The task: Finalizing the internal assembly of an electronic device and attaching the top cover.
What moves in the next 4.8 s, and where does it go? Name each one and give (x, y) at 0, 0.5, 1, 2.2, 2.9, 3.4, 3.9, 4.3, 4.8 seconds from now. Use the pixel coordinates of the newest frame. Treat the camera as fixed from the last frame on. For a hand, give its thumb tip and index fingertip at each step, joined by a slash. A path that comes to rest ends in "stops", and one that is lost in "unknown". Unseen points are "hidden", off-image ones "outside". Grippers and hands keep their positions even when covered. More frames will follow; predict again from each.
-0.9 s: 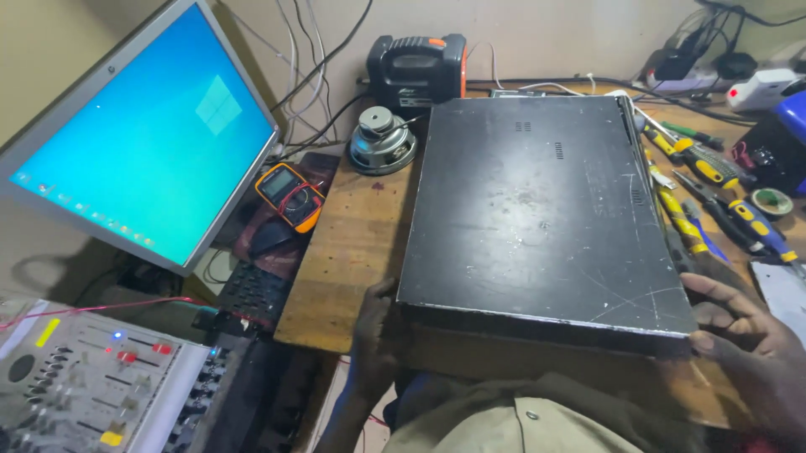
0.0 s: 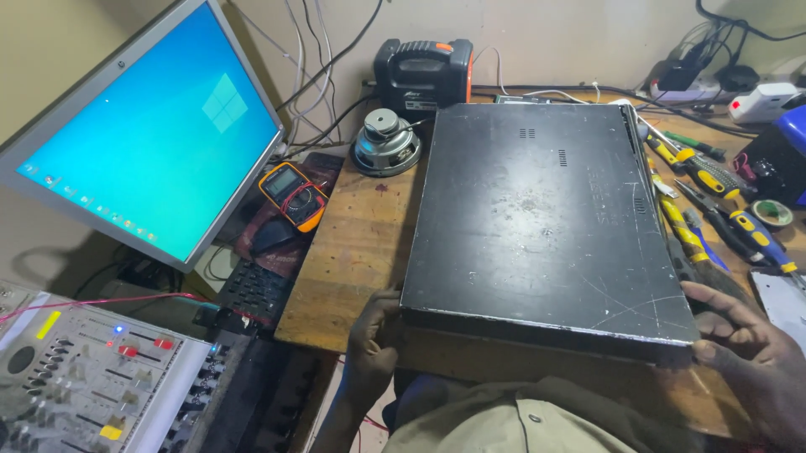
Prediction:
scratched black metal device cover: (539, 214) (538, 216) (540, 217) (531, 219) (518, 221) (519, 230) (524, 222) (541, 219) (542, 225)
left hand: (393, 350)/(417, 308) (403, 319)/(416, 314) (389, 351)/(406, 314) (395, 311)/(379, 296) (401, 321)/(398, 315) (411, 331)/(397, 321) (410, 321)/(400, 322) (480, 326)/(433, 242) (482, 345)/(443, 261)
right hand: (694, 346)/(686, 286) (698, 350)/(687, 289) (688, 335)/(681, 276) (395, 319)/(391, 291) (390, 326)/(380, 254) (402, 309)/(386, 262) (688, 292)/(678, 284) (685, 341)/(680, 302) (652, 372)/(665, 295)

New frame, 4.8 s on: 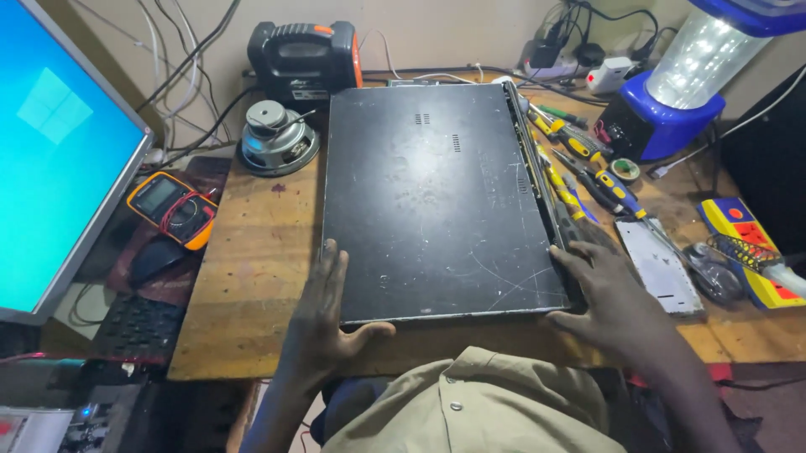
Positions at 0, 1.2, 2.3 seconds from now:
left hand: (395, 329)/(343, 252) (382, 335)/(354, 256) (378, 295)/(334, 230)
right hand: (549, 321)/(550, 249) (591, 276)/(562, 260) (568, 302)/(571, 308)

